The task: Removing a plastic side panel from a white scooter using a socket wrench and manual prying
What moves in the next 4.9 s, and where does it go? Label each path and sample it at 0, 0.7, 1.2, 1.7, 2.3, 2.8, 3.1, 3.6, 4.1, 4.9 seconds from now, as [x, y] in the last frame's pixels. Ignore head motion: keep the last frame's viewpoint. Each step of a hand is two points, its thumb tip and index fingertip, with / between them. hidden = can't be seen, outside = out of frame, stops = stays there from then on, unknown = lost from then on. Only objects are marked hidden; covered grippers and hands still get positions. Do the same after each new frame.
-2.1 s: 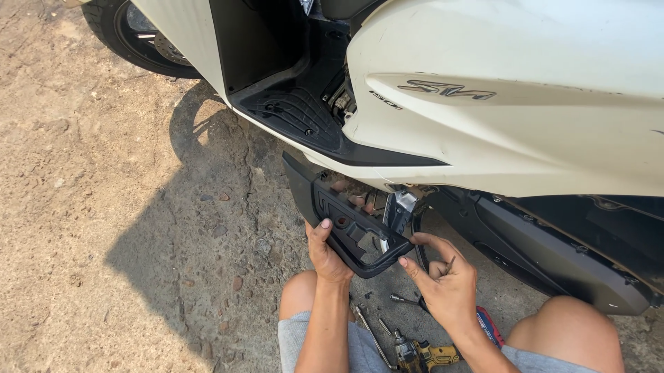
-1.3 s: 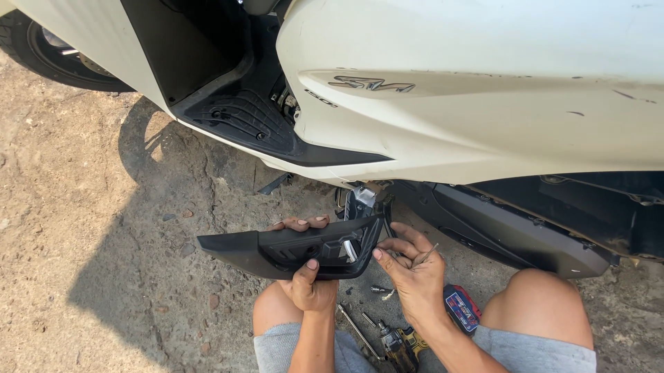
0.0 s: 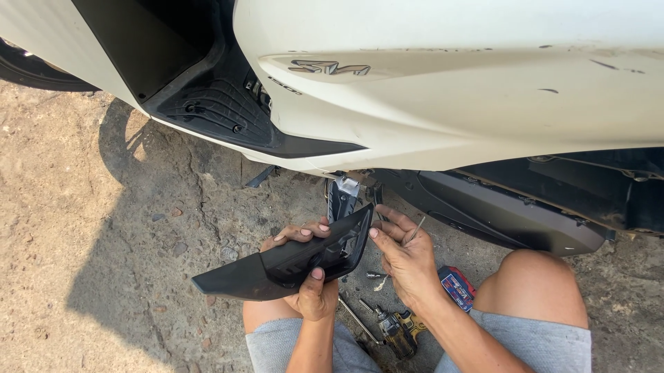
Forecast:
black plastic side panel: [290, 261] [298, 241] [329, 227] [316, 237] [309, 234] [307, 236] [310, 238] [312, 237] [304, 235] [295, 237]
thin white-tipped tool: [414, 232] hidden hidden hidden [410, 259] hidden hidden hidden hidden [393, 259]
left hand: [318, 270]/[283, 236] [317, 260]/[298, 216] [339, 255]/[335, 208] [303, 227]/[309, 199] [286, 220]/[293, 198] [287, 227]/[285, 210] [291, 230]/[290, 213] [291, 229]/[293, 217] [282, 236]/[276, 219] [278, 248]/[258, 216]
right hand: [373, 236]/[377, 210] [373, 284]/[350, 278] [371, 279]/[352, 278] [362, 285]/[350, 290] [383, 271]/[380, 252] [356, 275]/[350, 256] [357, 273]/[348, 260] [362, 261]/[353, 249] [358, 258]/[359, 243] [366, 261]/[360, 254]

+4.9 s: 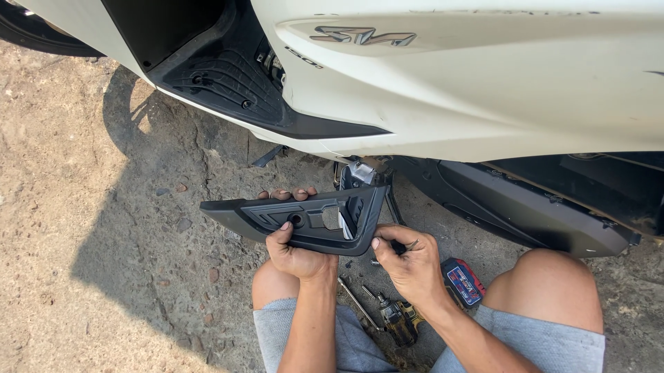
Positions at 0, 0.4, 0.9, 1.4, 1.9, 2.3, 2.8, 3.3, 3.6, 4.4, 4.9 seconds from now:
black plastic side panel: [303, 219] [296, 221] [291, 221] [305, 220] [322, 221] [294, 227] [281, 248] [286, 247] [299, 248] [317, 237] [315, 227]
thin white-tipped tool: [403, 247] [406, 247] [404, 246] [390, 281] [382, 276] hidden hidden hidden hidden hidden hidden
left hand: [285, 229]/[265, 195] [276, 221]/[264, 195] [266, 223]/[256, 195] [276, 221]/[269, 189] [292, 222]/[290, 187] [269, 224]/[276, 209] [268, 236]/[255, 230] [289, 234]/[265, 229] [349, 237]/[301, 231] [351, 218]/[343, 224] [334, 210]/[313, 216]
right hand: [375, 247]/[369, 239] [384, 234]/[380, 237] [385, 239]/[375, 231] [374, 234]/[371, 214] [380, 236]/[396, 214] [385, 246]/[375, 223] [374, 251]/[387, 222] [385, 240]/[391, 217] [398, 228]/[412, 205] [404, 227]/[404, 217] [416, 228]/[411, 249]

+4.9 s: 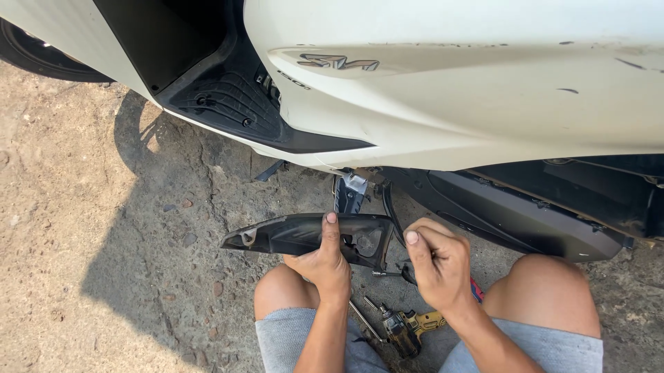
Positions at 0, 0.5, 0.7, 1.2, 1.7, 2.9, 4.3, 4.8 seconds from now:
black plastic side panel: [311, 236] [366, 223] [380, 220] [396, 216] [391, 236] [385, 262] [385, 253] [383, 224]
left hand: [329, 219]/[309, 225] [403, 229]/[365, 205] [407, 233]/[380, 209] [407, 233]/[378, 208] [421, 258]/[372, 186] [399, 270]/[393, 203] [403, 262]/[367, 205] [391, 237]/[361, 195]
right hand: [406, 234]/[403, 254] [414, 219]/[404, 214] [410, 233]/[411, 209] [423, 215]/[429, 192] [424, 221]/[426, 205] [417, 243]/[412, 210] [454, 228]/[440, 233] [398, 225]/[399, 219]

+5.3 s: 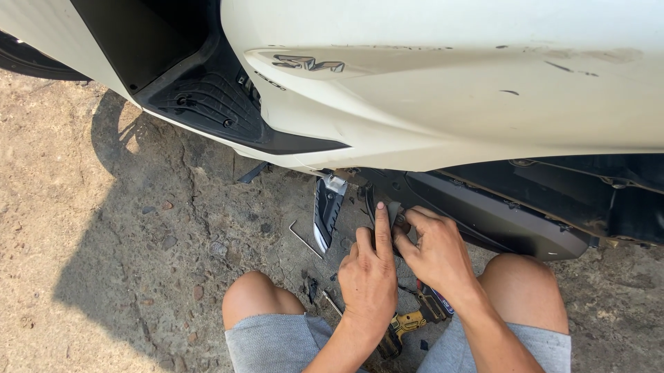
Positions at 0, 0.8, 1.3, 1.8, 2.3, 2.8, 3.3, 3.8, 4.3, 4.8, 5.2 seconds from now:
black plastic side panel: [392, 223] [374, 244] [383, 238] [376, 247] [387, 264] [405, 264] [412, 273] [410, 270] [412, 271] stops
thin white-tipped tool: hidden hidden hidden [465, 224] [474, 217] [507, 217] [513, 224] [506, 224] [513, 229] [503, 224] [513, 225]
left hand: [378, 254]/[376, 205] [380, 272]/[379, 208] [388, 257]/[391, 214] [379, 267]/[365, 224] [399, 277]/[394, 233] [413, 281]/[407, 234] [422, 288]/[414, 239] [420, 286]/[413, 240] [421, 293]/[417, 245] [422, 292]/[417, 243] [424, 289]/[417, 239]
right hand: [401, 235]/[406, 235] [409, 224]/[409, 193] [398, 225]/[395, 200] [396, 253]/[387, 241] [406, 255]/[411, 257] [440, 260]/[435, 264] [439, 268]/[440, 269] [434, 280]/[442, 273] [438, 272]/[443, 272] [434, 279]/[442, 272] [438, 273]/[439, 265]

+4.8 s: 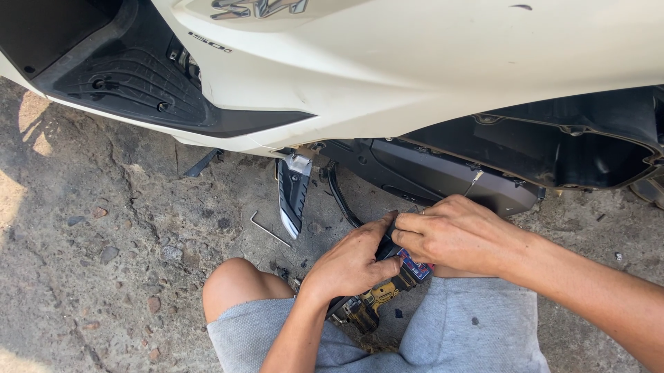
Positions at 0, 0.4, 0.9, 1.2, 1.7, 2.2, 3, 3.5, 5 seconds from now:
black plastic side panel: [386, 246] [388, 249] [324, 276] [321, 273] [319, 271] [317, 272] [398, 205] [386, 227] [386, 244]
thin white-tipped tool: [470, 188] [479, 188] [503, 177] [503, 198] [482, 185] [491, 185] hidden hidden hidden
left hand: [399, 263]/[389, 216] [401, 260]/[389, 212] [410, 264]/[391, 217] [399, 257]/[379, 203] [403, 247]/[385, 196] [383, 250]/[375, 193] [401, 229]/[405, 213] [390, 223]/[376, 198] [367, 223]/[369, 207]
right hand: [408, 250]/[416, 241] [412, 243]/[412, 235] [419, 223]/[407, 202] [434, 259]/[410, 234] [421, 244]/[427, 237] [421, 218]/[409, 205] [398, 227]/[388, 194] [397, 213]/[380, 233] [394, 211]/[386, 244]

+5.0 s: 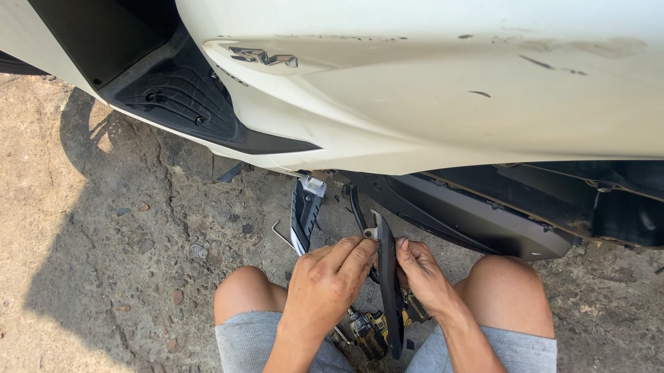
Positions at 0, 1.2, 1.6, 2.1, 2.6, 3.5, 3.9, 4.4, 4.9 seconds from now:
black plastic side panel: [388, 278] [406, 283] [404, 282] [405, 282] [407, 285] [410, 288] [408, 287] [422, 287] [424, 289]
left hand: [368, 256]/[369, 241] [373, 258]/[381, 246] [390, 260]/[397, 253] [393, 260]/[396, 256] [398, 263]/[402, 255] [394, 257]/[399, 260] [393, 258]/[399, 258] [375, 253]/[383, 262] [409, 263]/[411, 255]
right hand: [402, 242]/[393, 273] [427, 234]/[390, 248] [421, 240]/[397, 254] [419, 243]/[392, 249] [422, 249]/[402, 270] [424, 242]/[399, 262] [421, 242]/[396, 252] [434, 228]/[398, 260] [434, 228]/[396, 258]

